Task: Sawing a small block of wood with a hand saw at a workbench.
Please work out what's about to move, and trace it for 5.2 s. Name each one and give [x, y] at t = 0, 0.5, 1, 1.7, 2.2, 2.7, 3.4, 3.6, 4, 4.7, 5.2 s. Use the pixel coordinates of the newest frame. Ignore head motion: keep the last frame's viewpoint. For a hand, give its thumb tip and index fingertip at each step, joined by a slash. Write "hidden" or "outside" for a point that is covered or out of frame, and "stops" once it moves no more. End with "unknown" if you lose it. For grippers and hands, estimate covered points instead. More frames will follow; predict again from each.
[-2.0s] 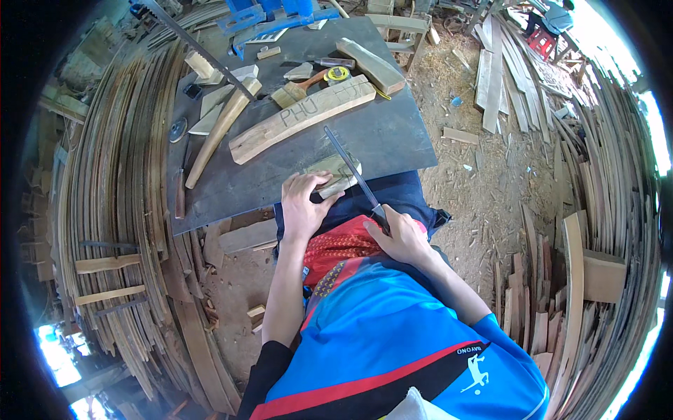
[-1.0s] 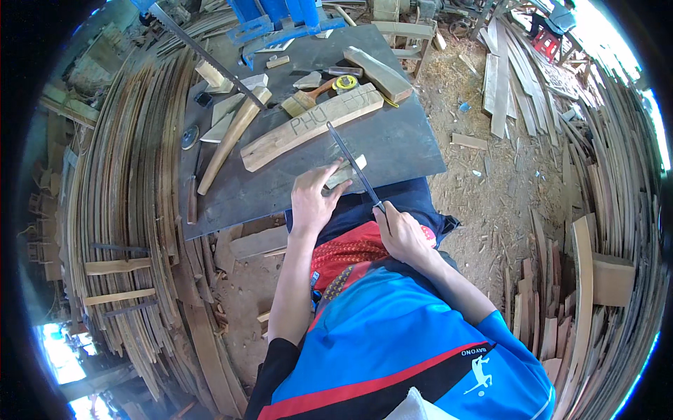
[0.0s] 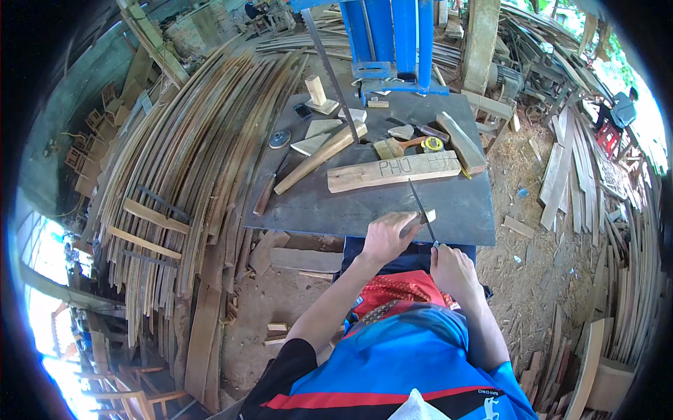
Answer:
narrow hand saw with dark handle: [427, 222] [417, 205] [412, 211] [415, 217] [414, 216] [415, 215] [418, 216] stops
left hand: [419, 227]/[414, 214] [411, 217]/[403, 205] [404, 203]/[397, 188] [408, 208]/[398, 201] [407, 210]/[399, 203] [404, 205]/[397, 195] [447, 180]/[441, 176] [445, 182]/[438, 179] [444, 185]/[437, 182] [444, 188]/[435, 185] [426, 171]/[422, 167]
right hand: [434, 248]/[442, 259] [424, 232]/[430, 244] [415, 229]/[421, 235] [417, 234]/[423, 241] [412, 237]/[421, 242] [413, 234]/[411, 251] [411, 241]/[420, 248] [410, 242]/[422, 247] [411, 242]/[419, 246] [414, 244]/[422, 247] [419, 238]/[431, 244]

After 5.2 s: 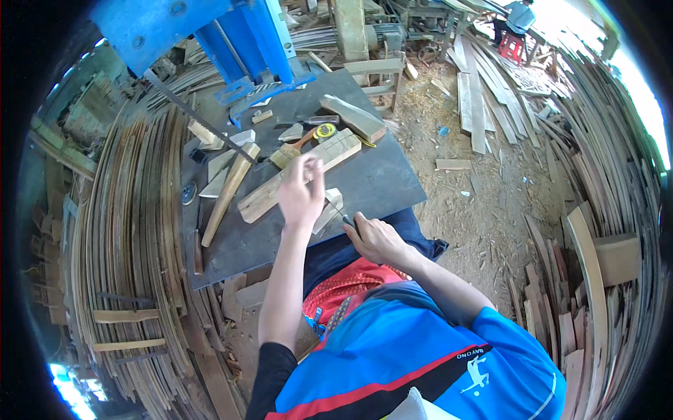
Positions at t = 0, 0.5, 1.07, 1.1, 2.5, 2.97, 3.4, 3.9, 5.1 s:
narrow hand saw with dark handle: [338, 211] [330, 203] [326, 204] [326, 203] [312, 202] [322, 199] [320, 200] [326, 200] [318, 190]
small angled wood block: [328, 209] [328, 209] [328, 209] [328, 209] [317, 192] [317, 190] [314, 190] [317, 190] [325, 184]
left hand: [320, 164]/[315, 162] [309, 190]/[305, 205] [295, 181]/[302, 191] [295, 181]/[303, 191] [279, 173]/[290, 185] [284, 172]/[291, 179] [280, 168]/[291, 178] [284, 164]/[295, 174] [289, 177]/[300, 180]
right hand: [346, 228]/[362, 227] [345, 223]/[353, 222] [341, 228]/[343, 212] [341, 228]/[343, 212] [324, 232]/[331, 222] [330, 222]/[335, 216] [328, 224]/[334, 219] [331, 219]/[341, 221] [323, 210]/[328, 205]

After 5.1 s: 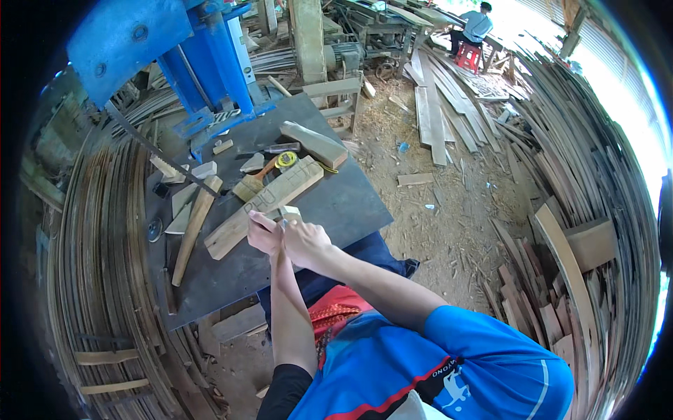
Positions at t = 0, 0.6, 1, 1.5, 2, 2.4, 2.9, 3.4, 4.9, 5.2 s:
narrow hand saw with dark handle: [282, 223] [275, 240] [277, 219] [283, 220] [280, 225] [283, 219] [283, 218] [281, 219] [294, 223] [294, 222]
left hand: [252, 212]/[263, 213] [237, 209]/[247, 215] [248, 208]/[250, 211] [252, 204]/[260, 206] [250, 206]/[254, 212] [256, 205]/[255, 206] [258, 198]/[262, 213] [252, 199]/[259, 214] [257, 200]/[265, 210] [262, 201]/[271, 214]
right hand: [289, 243]/[293, 237] [286, 278]/[290, 275] [283, 236]/[289, 233] [287, 236]/[294, 235] [287, 239]/[294, 233] [292, 239]/[298, 231] [291, 238]/[294, 231] [289, 238]/[294, 231] [304, 237]/[311, 239] [297, 233]/[305, 236]

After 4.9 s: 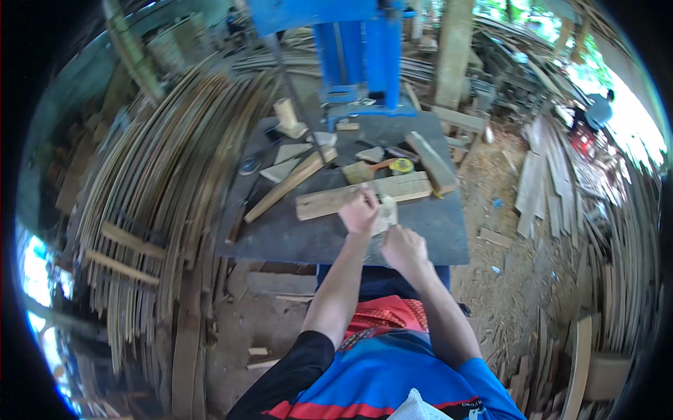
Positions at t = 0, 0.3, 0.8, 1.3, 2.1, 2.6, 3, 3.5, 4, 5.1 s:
narrow hand saw with dark handle: [386, 222] [386, 221] [385, 219] [390, 228] [389, 237] [392, 223] [391, 225] [391, 223] [394, 228] [404, 263]
small angled wood block: [385, 214] [387, 215] [387, 214] [383, 217] [382, 234] [382, 234] [382, 234] [386, 230] [388, 232] [397, 263]
left hand: [364, 186]/[365, 198] [367, 189]/[369, 204] [368, 182]/[367, 198] [361, 181]/[361, 196] [334, 229]/[335, 223] outside [232, 297]/[246, 286] [385, 234]/[379, 220] [387, 235]/[379, 223] [395, 274]/[393, 258]
right hand: [389, 238]/[393, 243] [385, 231]/[390, 237] [389, 241]/[392, 243] [395, 250]/[399, 255] [393, 250]/[400, 257] [396, 244]/[404, 253] [395, 245]/[403, 254] [396, 249]/[403, 255] [398, 254]/[406, 262] [407, 290]/[415, 295]

